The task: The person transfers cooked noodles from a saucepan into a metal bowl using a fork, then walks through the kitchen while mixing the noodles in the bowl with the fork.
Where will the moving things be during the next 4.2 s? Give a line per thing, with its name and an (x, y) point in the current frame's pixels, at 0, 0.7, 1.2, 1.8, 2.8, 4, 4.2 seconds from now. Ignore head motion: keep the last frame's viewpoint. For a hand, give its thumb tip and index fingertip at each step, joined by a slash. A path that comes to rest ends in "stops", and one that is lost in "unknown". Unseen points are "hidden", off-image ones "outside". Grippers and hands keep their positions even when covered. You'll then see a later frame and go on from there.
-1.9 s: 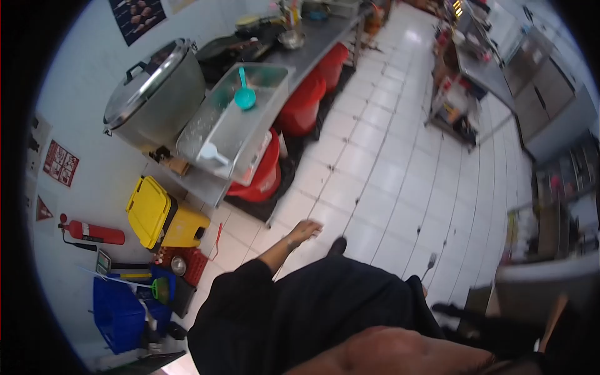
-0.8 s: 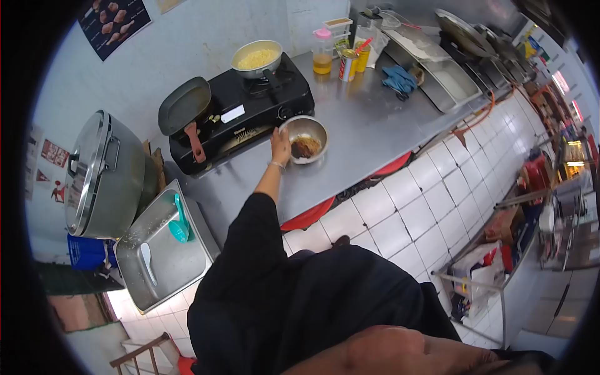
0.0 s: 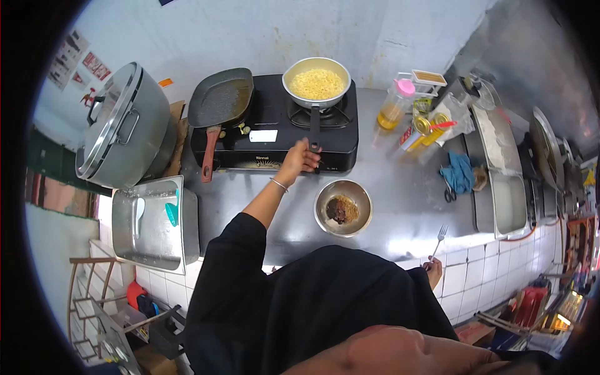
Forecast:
metal fork: (437, 246) (410, 122) (337, 161) (329, 175) (331, 209) (359, 164) (375, 165)
saucepan with black handle: (316, 83) (312, 106) (315, 178) (306, 199) (317, 215) (301, 219) (297, 221)
cooked yellow noodles: (316, 84) (315, 108) (315, 185) (308, 206) (320, 222) (312, 219) (314, 220)
left hand: (319, 146)/(319, 149) (326, 168)/(310, 183) (334, 259)/(327, 271) (333, 279)/(328, 290) (343, 294)/(338, 305) (332, 292)/(328, 304) (330, 291)/(327, 304)
right hand: (429, 262)/(428, 257) (430, 134)/(430, 132) (345, 151)/(344, 146) (342, 164)/(345, 159) (338, 196)/(342, 191) (370, 152)/(377, 150) (385, 151)/(389, 149)

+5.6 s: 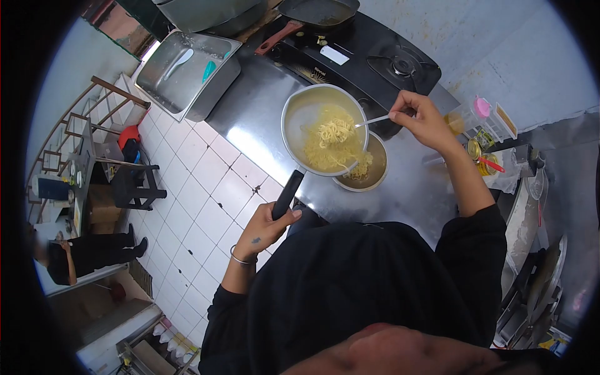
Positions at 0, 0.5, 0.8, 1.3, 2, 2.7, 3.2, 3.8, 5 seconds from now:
metal fork: (372, 121) (402, 124) (387, 149) (360, 124) (365, 127) (388, 132) (352, 116) (352, 141) (396, 137)
cooked yellow noodles: (333, 141) (338, 142) (337, 147) (338, 148) (338, 149) (339, 149) (334, 147) (336, 155) (354, 154)
right hand: (392, 116)/(397, 117) (423, 119)/(428, 119) (408, 141)/(410, 140) (379, 118)/(375, 114) (384, 123)/(391, 117) (417, 122)/(413, 118) (369, 113)/(367, 110) (367, 135)/(371, 132) (411, 132)/(417, 130)

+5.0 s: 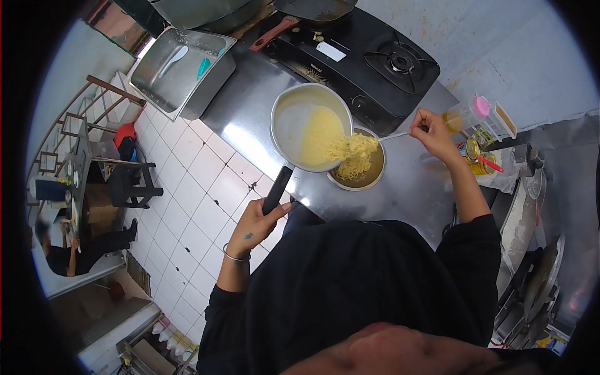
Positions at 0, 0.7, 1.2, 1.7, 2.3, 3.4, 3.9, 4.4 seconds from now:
metal fork: (394, 136) (354, 112) (361, 141) (363, 144) (390, 141) (369, 138) (371, 138) (388, 126)
saucepan with black handle: (311, 128) (319, 131) (321, 131) (318, 127) (313, 125) (324, 130) (324, 126) (321, 125)
cooked yellow noodles: (351, 154) (356, 165) stops
right hand: (409, 131)/(415, 130) (382, 116)/(379, 115) (374, 139)/(379, 136) (380, 141)/(386, 137) (415, 139)/(413, 137) (384, 133)/(388, 129) (388, 132)/(393, 128) (406, 119)/(410, 115)

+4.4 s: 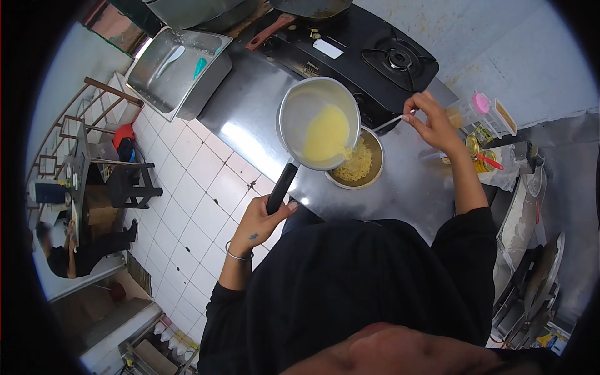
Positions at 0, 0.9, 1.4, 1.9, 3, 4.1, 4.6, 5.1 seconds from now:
metal fork: (386, 124) (360, 140) (362, 144) (369, 144) (369, 102) (365, 145) (369, 146) (388, 142)
saucepan with black handle: (318, 124) (318, 121) (317, 117) (322, 114) (329, 118) (326, 115) (325, 112) (321, 111)
right hand: (405, 117)/(409, 113) (376, 141)/(379, 137) (382, 144)/(385, 141) (391, 144)/(394, 140) (400, 105)/(400, 101) (388, 145)/(390, 143) (394, 147)/(395, 145) (412, 138)/(413, 135)

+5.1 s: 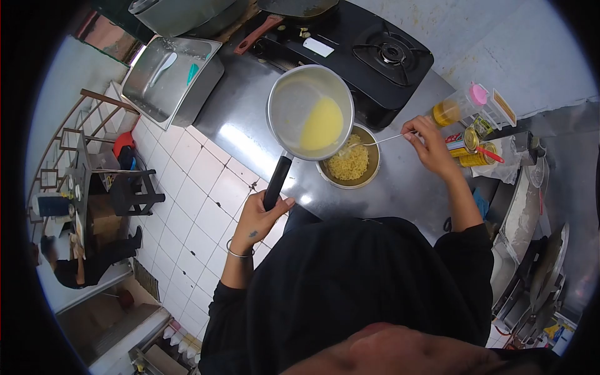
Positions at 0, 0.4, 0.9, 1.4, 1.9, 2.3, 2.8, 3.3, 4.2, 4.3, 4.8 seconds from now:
metal fork: (382, 141) (361, 105) (360, 128) (353, 145) (357, 144) (376, 148) (379, 156) (379, 158) (357, 165) (350, 159) (330, 194)
saucepan with black handle: (310, 112) (313, 113) (315, 115) (314, 114) (313, 111) (317, 96) (373, 32) (402, 36) stops
round metal bowl: (350, 157) (350, 157) (350, 157) (350, 157) (350, 157) (350, 157) (350, 157) (350, 157) (347, 158) (343, 163) (321, 180)
cooked yellow noodles: (348, 161) (348, 161) (348, 161) (348, 161) (348, 161) (348, 161) (348, 161) (348, 161) (341, 159) (336, 161) (318, 182)
left hand: (293, 201)/(277, 211) (294, 202)/(278, 214) (295, 206)/(278, 216) (294, 205)/(278, 214) (294, 202)/(278, 213) (297, 180)/(282, 192) (340, 72)/(340, 93) (378, 58)/(381, 72) (321, 168)/(320, 153) (319, 171)/(318, 156) (299, 193)/(297, 177)
right hand: (407, 135)/(408, 132) (396, 112)/(394, 107) (384, 126)/(385, 124) (376, 146)/(378, 144) (384, 143)/(386, 140) (407, 147)/(408, 144) (397, 164)/(398, 162) (399, 169)/(400, 166) (363, 161)/(362, 161) (360, 157)/(360, 156) (339, 189)/(339, 188)

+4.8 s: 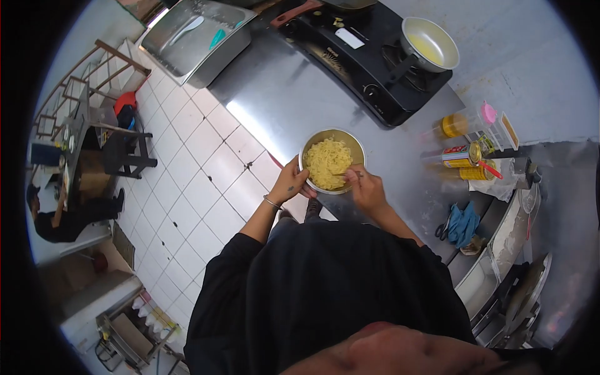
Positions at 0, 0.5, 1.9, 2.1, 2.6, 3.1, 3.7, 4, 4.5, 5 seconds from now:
metal fork: (341, 174) (241, 250) (171, 372) outside outside outside outside outside outside outside
round metal bowl: (333, 161) (234, 236) outside outside outside outside outside outside outside outside
cooked yellow noodles: (328, 163) (238, 231) (185, 372) outside outside outside outside outside outside outside
left hand: (307, 170)/(306, 155) (226, 255)/(222, 238) outside outside outside outside outside outside outside outside
right hand: (351, 171)/(351, 171) (247, 247)/(248, 244) (165, 371)/(167, 369) outside outside outside outside outside outside outside

